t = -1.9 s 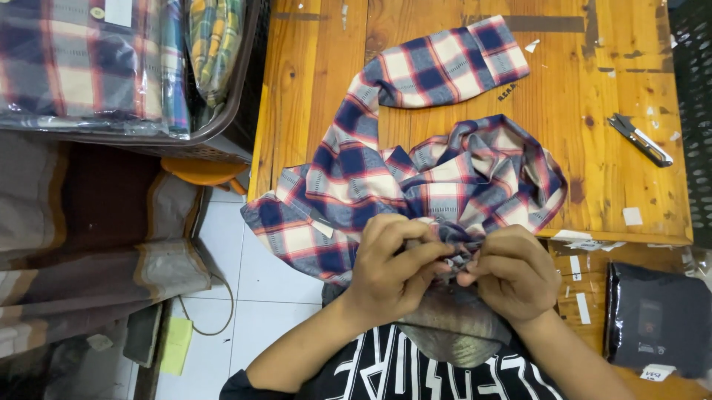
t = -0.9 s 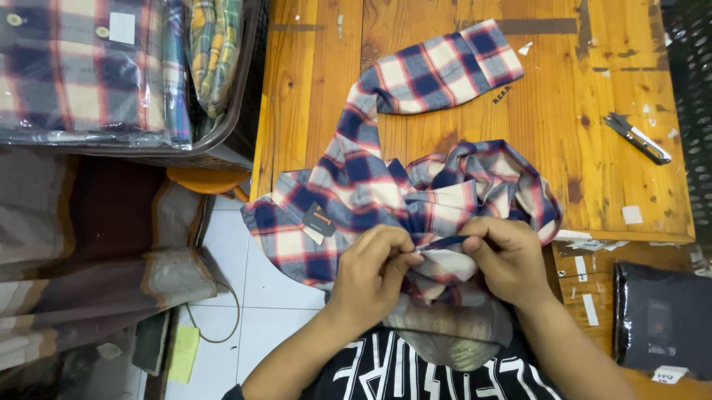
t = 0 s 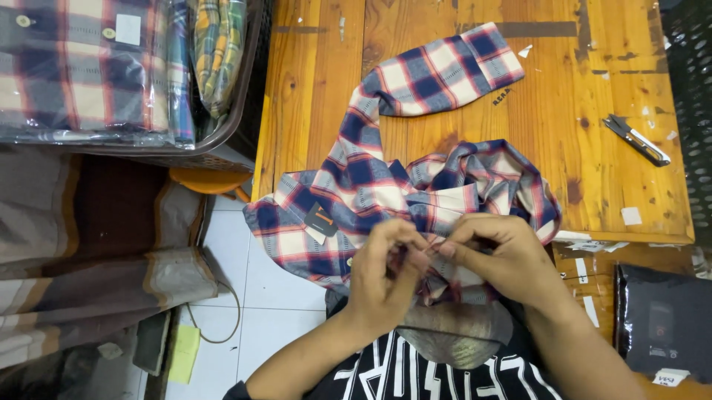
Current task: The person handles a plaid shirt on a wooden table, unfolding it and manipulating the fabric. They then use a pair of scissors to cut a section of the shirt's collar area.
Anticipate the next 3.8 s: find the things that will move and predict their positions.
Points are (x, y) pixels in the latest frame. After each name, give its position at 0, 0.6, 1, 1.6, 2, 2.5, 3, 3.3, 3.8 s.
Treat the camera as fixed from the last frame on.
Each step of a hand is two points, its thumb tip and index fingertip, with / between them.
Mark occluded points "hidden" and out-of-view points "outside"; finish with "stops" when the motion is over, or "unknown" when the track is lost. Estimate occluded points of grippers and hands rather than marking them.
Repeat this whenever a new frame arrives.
left hand: (423, 256)/(413, 228) (422, 262)/(430, 251) (429, 292)/(422, 266) (407, 254)/(408, 261) (435, 273)/(427, 272) (426, 262)/(421, 270) (422, 261)/(417, 266) (424, 271)/(419, 265) (441, 262)/(433, 246)
right hand: (440, 250)/(446, 256) (490, 215)/(491, 226) (483, 219)/(487, 230) (479, 210)/(477, 228) (458, 242)/(452, 238) (457, 235)/(460, 208) (463, 242)/(448, 221) (463, 268)/(458, 267) (469, 233)/(467, 229)

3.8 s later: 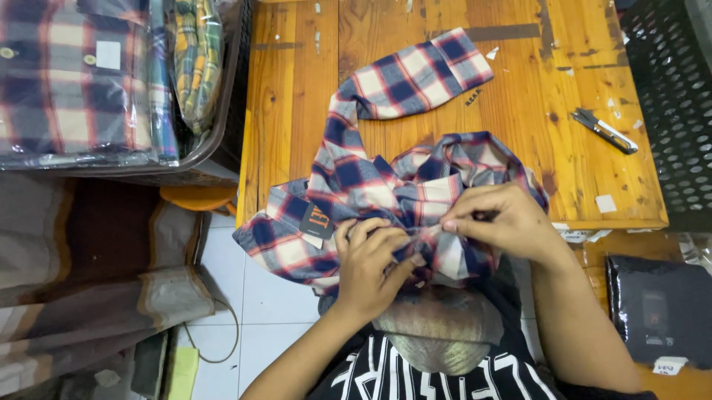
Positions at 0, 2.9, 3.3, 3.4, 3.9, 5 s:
navy, red and cream plaid shirt: (392, 202) (391, 173) (416, 112) (409, 127) (409, 151) (387, 132)
large black scissors: hidden outside (538, 52) (528, 74) (536, 73) (521, 73)
clear tape roll with red core: hidden outside (563, 83) (553, 100) (606, 35) (584, 17)
dark green pencil: hidden hidden (515, 118) (506, 128) hidden (547, 44)
left hand: (420, 256)/(412, 242) (357, 167)/(351, 158) (400, 135)/(398, 147) (400, 142)/(395, 147) (397, 156)/(392, 153) (400, 143)/(399, 147)
right hand: (444, 227)/(442, 222) outside (534, 99)/(526, 70) (518, 124)/(522, 85) (583, 45)/(597, 4) (508, 94)/(535, 64)

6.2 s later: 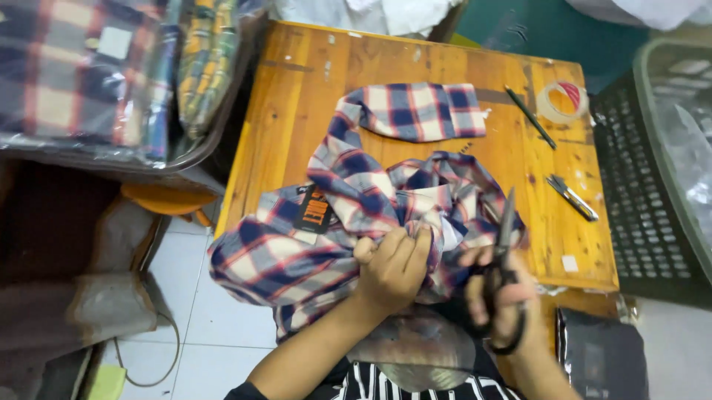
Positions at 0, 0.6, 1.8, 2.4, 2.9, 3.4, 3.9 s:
navy, red and cream plaid shirt: (380, 211) (396, 213) (379, 215) stops
large black scissors: (501, 272) (499, 238) (503, 232) (493, 250) (496, 246) (499, 243) (489, 239)
left hand: (421, 246)/(427, 233) (426, 255)/(425, 243) (414, 258)/(409, 272) (413, 257)/(411, 269) (414, 258)/(410, 271) (414, 258)/(410, 271) (413, 258)/(416, 262)
right hand: (523, 292)/(486, 264) (446, 248)/(476, 229) (508, 279)/(475, 218) (486, 286)/(469, 239) (492, 276)/(472, 236) (503, 281)/(476, 236) (500, 286)/(462, 235)

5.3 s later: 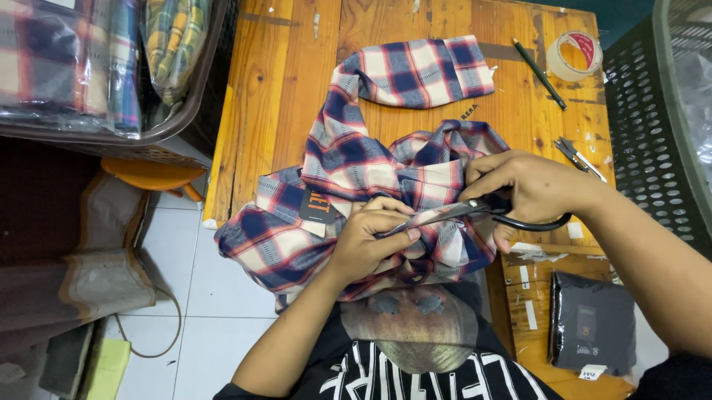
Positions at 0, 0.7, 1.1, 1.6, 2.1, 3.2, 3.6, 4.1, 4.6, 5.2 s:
large black scissors: (483, 209) (481, 207) (475, 209) (481, 207) (473, 209) (471, 210) (465, 211) (468, 210) (462, 211) (459, 212)
right hand: (503, 256)/(455, 206) (496, 244)/(460, 208) (485, 246)/(453, 211) (500, 244)/(460, 209) (482, 234)/(452, 215) (472, 222)/(450, 215) (467, 226)/(441, 214) (471, 238)/(443, 213) (464, 235)/(437, 212) (457, 242)/(433, 215)

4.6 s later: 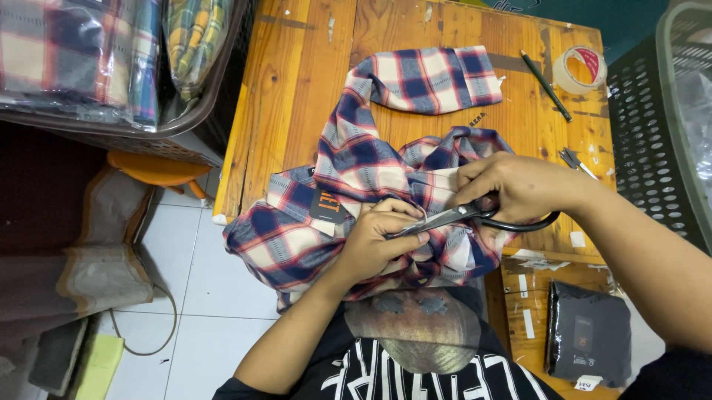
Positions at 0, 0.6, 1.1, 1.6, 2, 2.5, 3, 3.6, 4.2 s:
navy, red and cream plaid shirt: (384, 190) (384, 192) (384, 194) (383, 194) (384, 194) (384, 194) (383, 195) (390, 196) (403, 193)
large black scissors: (472, 213) (469, 214) (463, 218) (461, 221) (456, 222) (452, 222) (451, 222) (436, 198) (434, 202)
left hand: (426, 239)/(429, 237) (427, 241)/(425, 242) (427, 243)/(425, 240) (428, 243)/(415, 249) (427, 243)/(411, 249) (428, 243)/(409, 249) (428, 243)/(407, 252) (429, 250)/(431, 234) (432, 252)/(436, 235)
right hand: (473, 237)/(447, 214) (466, 243)/(443, 216) (466, 263)/(444, 216) (461, 263)/(436, 220) (458, 267)/(434, 222) (457, 268)/(434, 221) (459, 269)/(433, 223) (415, 209)/(426, 198) (418, 212)/(425, 203)

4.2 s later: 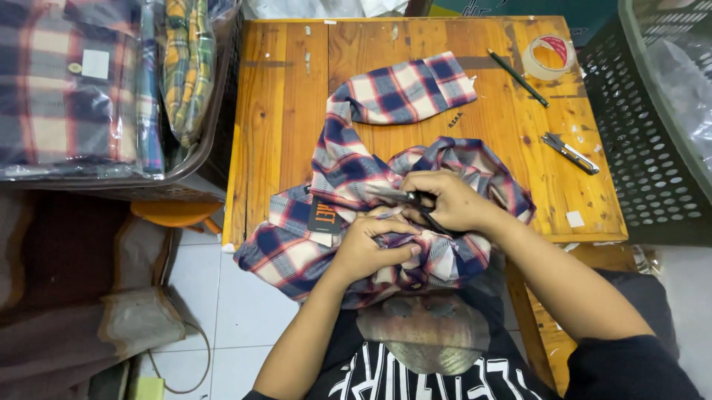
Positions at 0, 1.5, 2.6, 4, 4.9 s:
large black scissors: (414, 204) (493, 221) (477, 221) (497, 267) (492, 268)
right hand: (400, 215)/(405, 207) (451, 228)/(474, 222) (438, 242)/(464, 231) (483, 301)/(456, 265) (482, 301)/(461, 273)

